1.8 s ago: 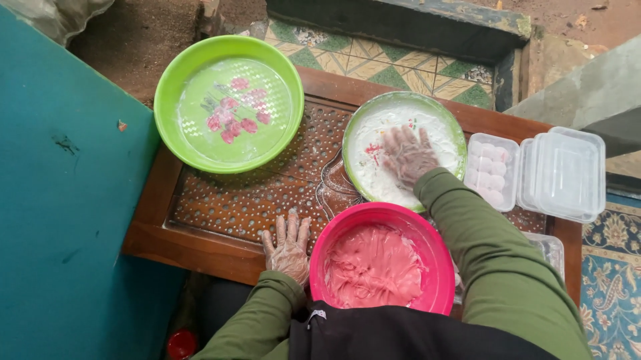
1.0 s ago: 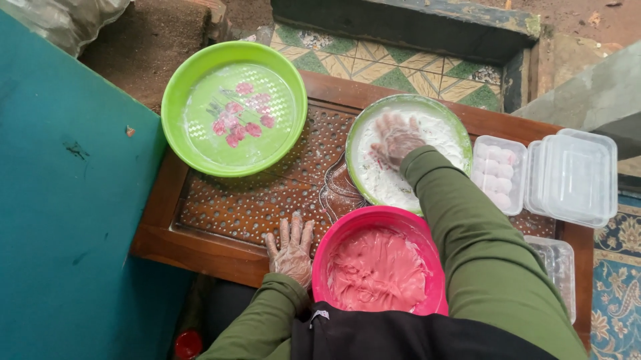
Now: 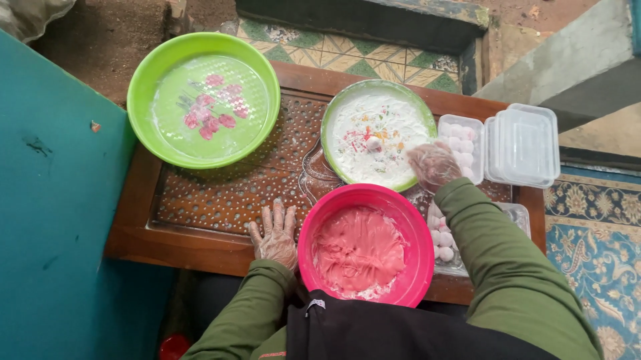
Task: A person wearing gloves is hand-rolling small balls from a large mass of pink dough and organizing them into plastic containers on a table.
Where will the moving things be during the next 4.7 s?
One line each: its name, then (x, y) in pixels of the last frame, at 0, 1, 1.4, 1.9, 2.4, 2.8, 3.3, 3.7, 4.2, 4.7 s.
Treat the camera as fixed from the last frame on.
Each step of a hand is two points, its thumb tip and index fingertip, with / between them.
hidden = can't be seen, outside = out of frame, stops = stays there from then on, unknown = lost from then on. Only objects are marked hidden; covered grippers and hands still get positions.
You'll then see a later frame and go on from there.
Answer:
small flour-coated dough ball: (374, 144) (474, 213) hidden hidden hidden hidden hidden hidden hidden hidden
left hand: (297, 237)/(291, 208) (298, 234)/(294, 208) (294, 232)/(291, 208) (293, 231)/(290, 206) (293, 232)/(289, 208) (294, 234)/(288, 207) (295, 235)/(290, 209) (289, 245)/(290, 226) (328, 290)/(335, 276) (331, 294)/(338, 280)
right hand: (407, 162)/(405, 155) (474, 211)/(470, 202) (457, 250)/(460, 248) (465, 257)/(467, 256) (466, 263)/(466, 265) (469, 261)/(468, 262) (464, 249)/(465, 253) (443, 246)/(438, 245) (455, 262)/(441, 272) (480, 256)/(482, 256)

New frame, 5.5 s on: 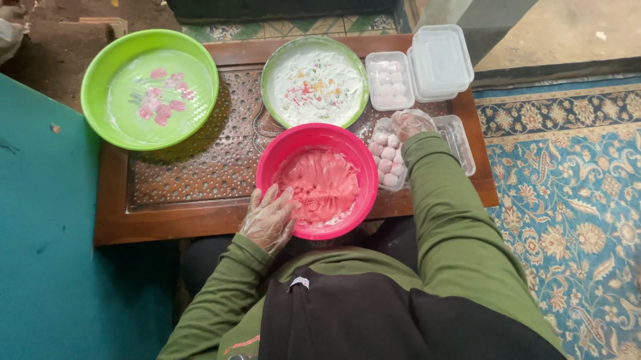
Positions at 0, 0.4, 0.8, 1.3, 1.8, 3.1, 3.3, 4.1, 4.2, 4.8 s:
clear plastic container partly filled with dough balls: (389, 155) (389, 152) (385, 147) (382, 151) (387, 149) (371, 156) stops
left hand: (294, 219)/(298, 204) (348, 216)/(351, 204) (403, 208)/(398, 219) (410, 200)/(405, 208) (409, 197)/(404, 201) (298, 236)/(294, 219) (299, 224)/(291, 218) (308, 230)/(295, 220) (311, 232)/(297, 221) (300, 182)/(300, 166)
right hand: (395, 122)/(396, 119) (384, 130)/(387, 133) (374, 134)/(374, 143) (372, 138)/(372, 142) (379, 129)/(374, 125) (307, 210)/(316, 196) (304, 203)/(308, 197) (316, 186)/(309, 181) (315, 176)/(308, 169) (326, 180)/(316, 162)

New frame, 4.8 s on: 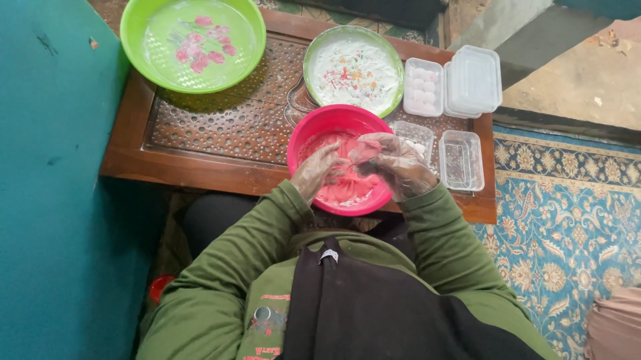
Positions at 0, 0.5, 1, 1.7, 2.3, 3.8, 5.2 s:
piece of pink dough: (363, 151) (347, 163) (352, 152) (372, 148) (371, 149) (348, 160) (348, 157)
left hand: (337, 156)/(337, 142) (332, 193)/(331, 182) (321, 214)/(322, 202) (357, 171)/(352, 176) (359, 158)/(366, 127) (340, 161)/(342, 161) (341, 154)/(350, 153)
right hand: (372, 157)/(364, 138) (347, 166)/(343, 158) (352, 149)/(353, 149) (381, 146)/(378, 139) (382, 154)/(376, 141) (352, 171)/(354, 141) (351, 164)/(345, 152)

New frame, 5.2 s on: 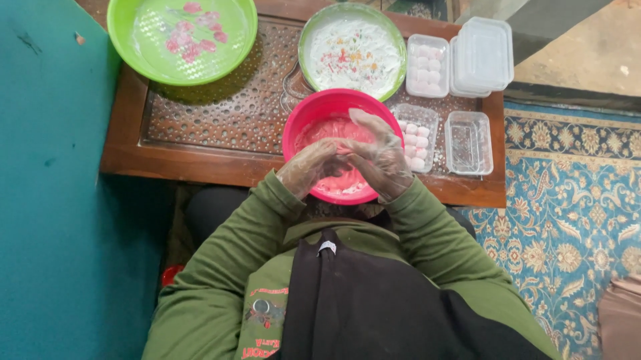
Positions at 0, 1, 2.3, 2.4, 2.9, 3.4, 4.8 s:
piece of pink dough: (343, 150) (314, 154) (316, 162) (314, 162) (326, 165) (319, 163) (338, 169)
left hand: (335, 147)/(346, 145) (312, 146)/(313, 150) (307, 146)/(313, 148) (308, 147)/(313, 149) (321, 151)/(328, 152) (312, 147)/(314, 153) (336, 164)/(341, 166)
right hand: (345, 157)/(339, 145) (348, 145)/(351, 147) (340, 162)/(339, 161) (339, 165)/(342, 163) (360, 153)/(355, 148) (340, 162)/(344, 162) (343, 171)/(345, 167)

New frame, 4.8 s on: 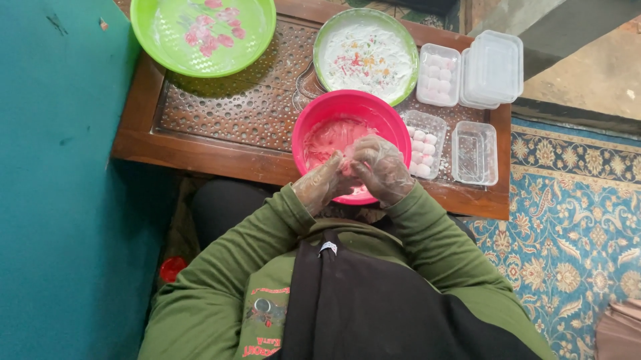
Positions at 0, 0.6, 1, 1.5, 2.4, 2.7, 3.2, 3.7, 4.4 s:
piece of pink dough: (347, 164) (376, 151) (351, 163) (310, 150) (330, 158) (334, 159) (347, 166) (356, 193) (356, 192)
left hand: (344, 160)/(349, 162) (318, 135)/(342, 138) (355, 165)/(359, 160) (307, 142)/(312, 140) (325, 149)/(331, 148) (331, 143)/(348, 149) (345, 166)/(349, 163) (361, 197)/(358, 193) (356, 194)/(358, 199)
right hand: (351, 166)/(354, 163) (369, 148)/(366, 152) (355, 158)/(348, 158) (334, 161)/(337, 165) (388, 138)/(378, 120) (335, 176)/(334, 150) (344, 183)/(340, 163) (359, 193)/(355, 179) (344, 201)/(339, 191)

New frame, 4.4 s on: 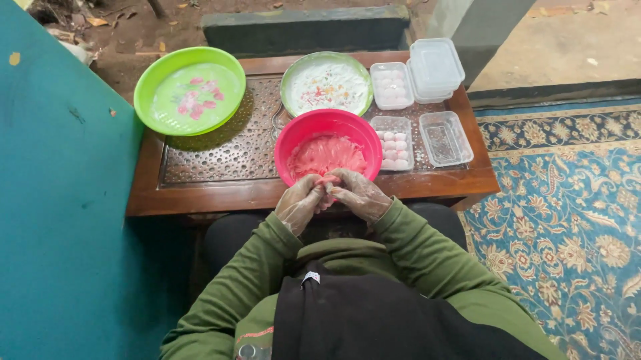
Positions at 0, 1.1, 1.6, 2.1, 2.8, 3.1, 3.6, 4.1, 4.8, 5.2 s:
piece of pink dough: (329, 182) (328, 169) (320, 161) (327, 168) (328, 168) (328, 166) (320, 168) (328, 167) (326, 172) (326, 155)
left hand: (328, 183)/(332, 188) (323, 165)/(324, 168) (304, 154)/(319, 160) (325, 166)/(325, 169) (322, 162)/(326, 167) (319, 162)/(321, 166) (324, 164)/(330, 162) (314, 165)/(318, 170) (319, 167)/(324, 172) (300, 158)/(309, 161)
right hand: (319, 191)/(314, 185) (322, 176)/(319, 168) (332, 167)/(330, 144) (333, 174)/(330, 164) (317, 175)/(320, 155) (335, 165)/(334, 157) (312, 180)/(315, 168) (340, 162)/(337, 156) (330, 176)/(325, 174) (343, 139)/(342, 133)

